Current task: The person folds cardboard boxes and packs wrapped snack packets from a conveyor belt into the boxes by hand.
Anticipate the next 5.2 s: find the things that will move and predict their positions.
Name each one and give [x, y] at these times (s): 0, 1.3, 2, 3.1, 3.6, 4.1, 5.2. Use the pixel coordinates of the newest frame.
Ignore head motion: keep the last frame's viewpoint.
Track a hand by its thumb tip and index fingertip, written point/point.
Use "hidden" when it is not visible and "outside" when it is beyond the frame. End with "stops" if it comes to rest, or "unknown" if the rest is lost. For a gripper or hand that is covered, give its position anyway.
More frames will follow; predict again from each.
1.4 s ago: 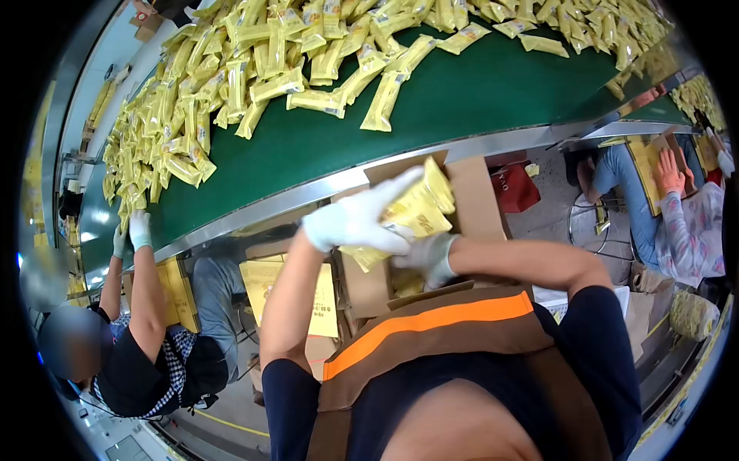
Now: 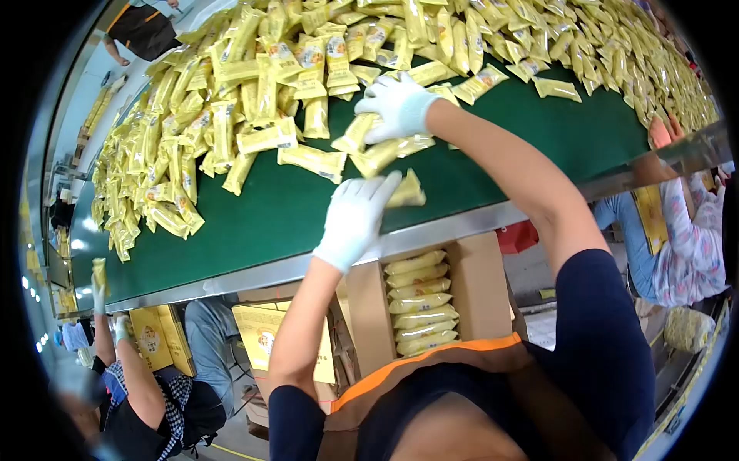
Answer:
bunch of yellow snack packets: [398, 192] [371, 197] [382, 200] [406, 163] [320, 151] [321, 189] [432, 301]
bunch of yellow snack packets: [367, 133] [426, 134] [477, 89] [515, 92] [491, 142] [488, 153] [409, 351]
left hand: [377, 205]/[394, 174] [363, 213]/[355, 182] [367, 218]/[378, 180] [409, 200]/[398, 153] [332, 175]/[311, 113] [327, 224]/[304, 162] [421, 335]/[439, 263]
right hand: [372, 142]/[363, 111] [432, 139]/[450, 129] [479, 101]/[478, 75] [495, 89]/[511, 60] [499, 166]/[498, 119] [492, 175]/[496, 129] [428, 359]/[399, 328]

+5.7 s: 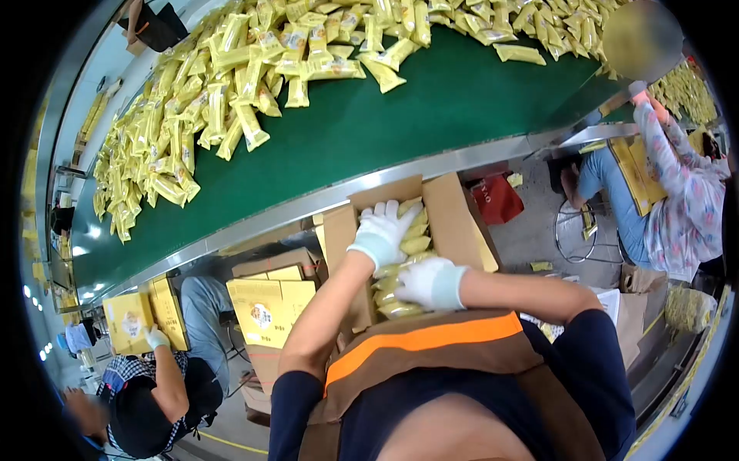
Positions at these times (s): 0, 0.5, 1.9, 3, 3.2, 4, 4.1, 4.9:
stack of flat yellow boxes: hidden hidden hidden hidden hidden [390, 254] [393, 245] [361, 258]
bunch of yellow snack packets: [410, 228] [396, 218] [396, 218] [396, 218] hidden hidden hidden hidden
bunch of yellow snack packets: [398, 290] [406, 276] [406, 276] hidden hidden hidden hidden hidden
bunch of yellow snack packets: hidden hidden [343, 119] [345, 176] [405, 229] hidden hidden hidden
bunch of yellow snack packets: hidden hidden [438, 101] [387, 273] [405, 287] hidden hidden hidden
left hand: [403, 256]/[414, 207] [398, 245]/[421, 227] [333, 140]/[327, 106] [316, 159]/[352, 152] [401, 232]/[413, 204] [383, 247]/[377, 224] [399, 265]/[396, 241] [341, 264]/[312, 252]
right hand: [420, 310]/[410, 299] [393, 115]/[378, 102] [439, 109]/[448, 100] [391, 285]/[375, 256] [446, 240]/[437, 237] unknown

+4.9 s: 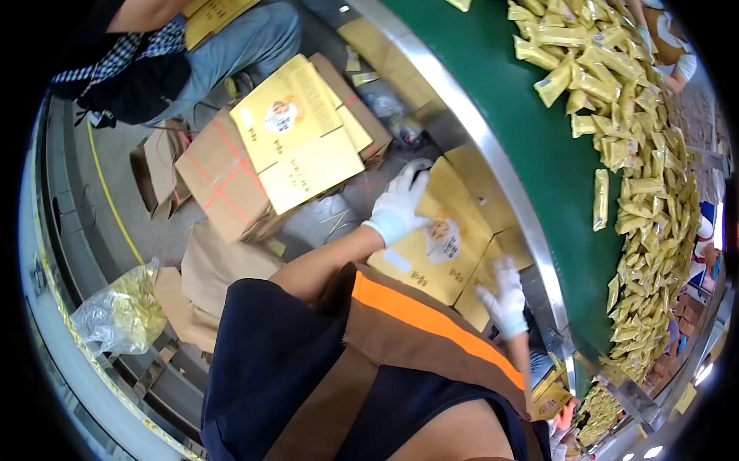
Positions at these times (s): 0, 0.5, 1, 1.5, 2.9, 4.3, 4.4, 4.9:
yellow cardboard box: hidden hidden hidden hidden [477, 313] [468, 290] [476, 291] [491, 333]
stack of flat yellow boxes: [298, 133] [300, 131] [313, 121] [312, 129] hidden hidden hidden hidden
stack of flat yellow boxes: [448, 242] [448, 236] [447, 235] [413, 240] [472, 321] [475, 294] [481, 300] [491, 342]
left hand: [432, 222]/[424, 177] [273, 166]/[261, 169] [295, 147]/[286, 153] [289, 156]/[293, 148] [474, 245]/[479, 214] [450, 217]/[452, 192] [452, 215]/[457, 188] [482, 274]/[491, 227]
right hand: [479, 287]/[496, 261] [478, 298]/[482, 285] [470, 300]/[479, 286] [455, 319]/[452, 293] [523, 359]/[519, 338] [511, 329]/[517, 313] [510, 332]/[527, 319] [541, 358]/[558, 354]

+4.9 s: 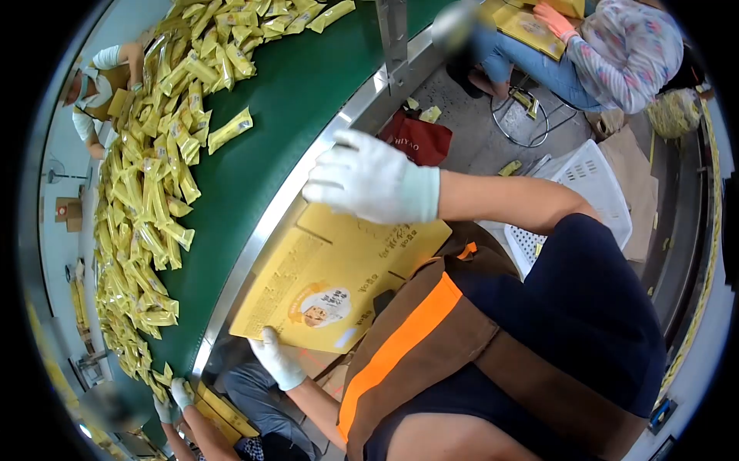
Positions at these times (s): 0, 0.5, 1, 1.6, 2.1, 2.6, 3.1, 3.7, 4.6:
yellow cardboard box: [335, 271] [281, 277] [312, 305] [307, 287] [296, 266] [321, 251] stops
stack of flat yellow boxes: [337, 277] [340, 341] [340, 341] [340, 341] [340, 341] [340, 341] [340, 341] [340, 341] hidden
left hand: [266, 329]/[252, 308] [203, 389]/[181, 323] [338, 399]/[358, 318] [224, 335]/[216, 305] [236, 313]/[204, 300] [302, 289]/[266, 264] [209, 279]/[190, 279] [214, 294]/[194, 292] [197, 228]/[183, 224]
right hand: [338, 205]/[316, 191] [266, 330]/[290, 304] [327, 261]/[278, 254] [354, 239]/[336, 222] [337, 331]/[324, 314] [346, 254]/[317, 239] [167, 275]/[163, 275] [185, 189]/[187, 184] [269, 134]/[246, 130]

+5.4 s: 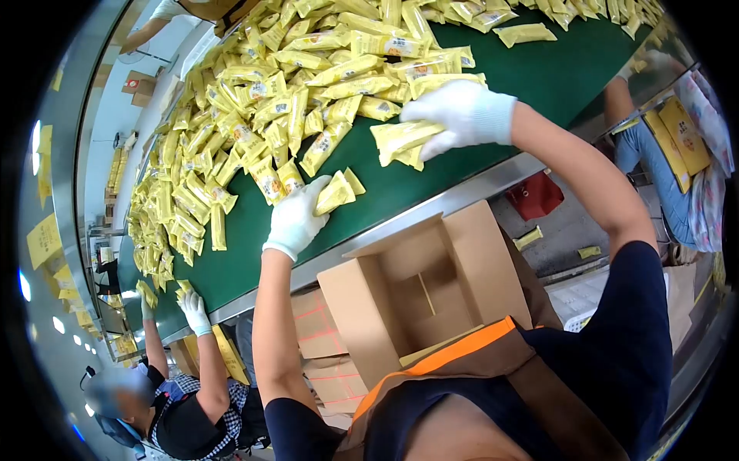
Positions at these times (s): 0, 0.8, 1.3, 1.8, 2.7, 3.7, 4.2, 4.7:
bunch of yellow snack packets: [335, 192] [322, 156] [352, 149] [371, 170] [294, 250] [294, 236] [271, 263] [430, 260]
bunch of yellow snack packets: [406, 141] [440, 83] [467, 116] [449, 111] [462, 125] [462, 117] [409, 311] [438, 302]
left hand: [329, 214]/[328, 174] [329, 171]/[307, 137] [355, 172]/[332, 142] [366, 197]/[347, 163] [303, 274]/[268, 229] [310, 262]/[264, 217] [280, 290]/[256, 238] [416, 303]/[434, 248]
right hand: [422, 150]/[415, 121] [427, 97]/[432, 74] [469, 138]/[464, 96] [455, 138]/[443, 91] [468, 149]/[459, 100] [468, 145]/[462, 89] [427, 341]/[377, 288] [412, 339]/[402, 323]

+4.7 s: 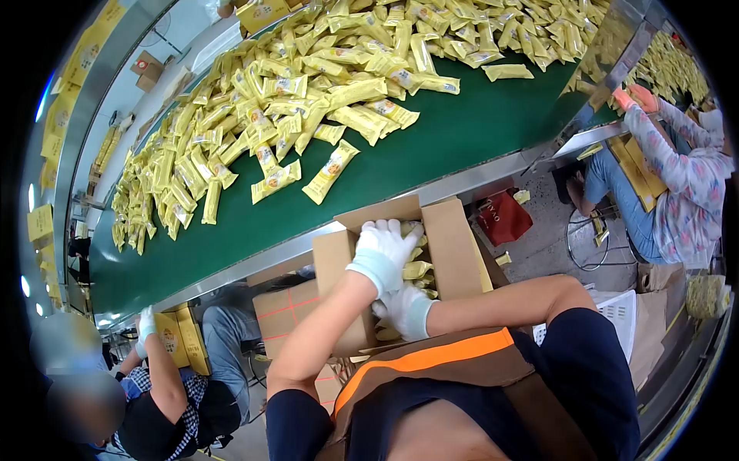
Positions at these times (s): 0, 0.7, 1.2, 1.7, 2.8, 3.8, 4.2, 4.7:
bunch of yellow snack packets: [410, 244] [388, 243] [396, 248] stops
bunch of yellow snack packets: [413, 288] [409, 302] stops
bunch of yellow snack packets: hidden hidden [346, 165] [374, 160] [354, 177] [402, 179] [403, 180] [384, 110]
bunch of yellow snack packets: hidden hidden hidden [404, 162] [447, 177] [477, 145] [457, 125] [472, 151]
left hand: [396, 276]/[415, 228] [412, 265]/[426, 242] [352, 178]/[337, 151] [366, 174]/[376, 150] [345, 187]/[341, 166] [391, 202]/[399, 164] [391, 204]/[403, 163] [393, 130]/[382, 95]
right hand: [388, 321]/[378, 306] [369, 296]/[355, 296] [346, 115]/[345, 90] [410, 175]/[408, 146] [462, 195]/[451, 161] [480, 164]/[479, 129] [449, 134]/[452, 102] [473, 168]/[472, 132]

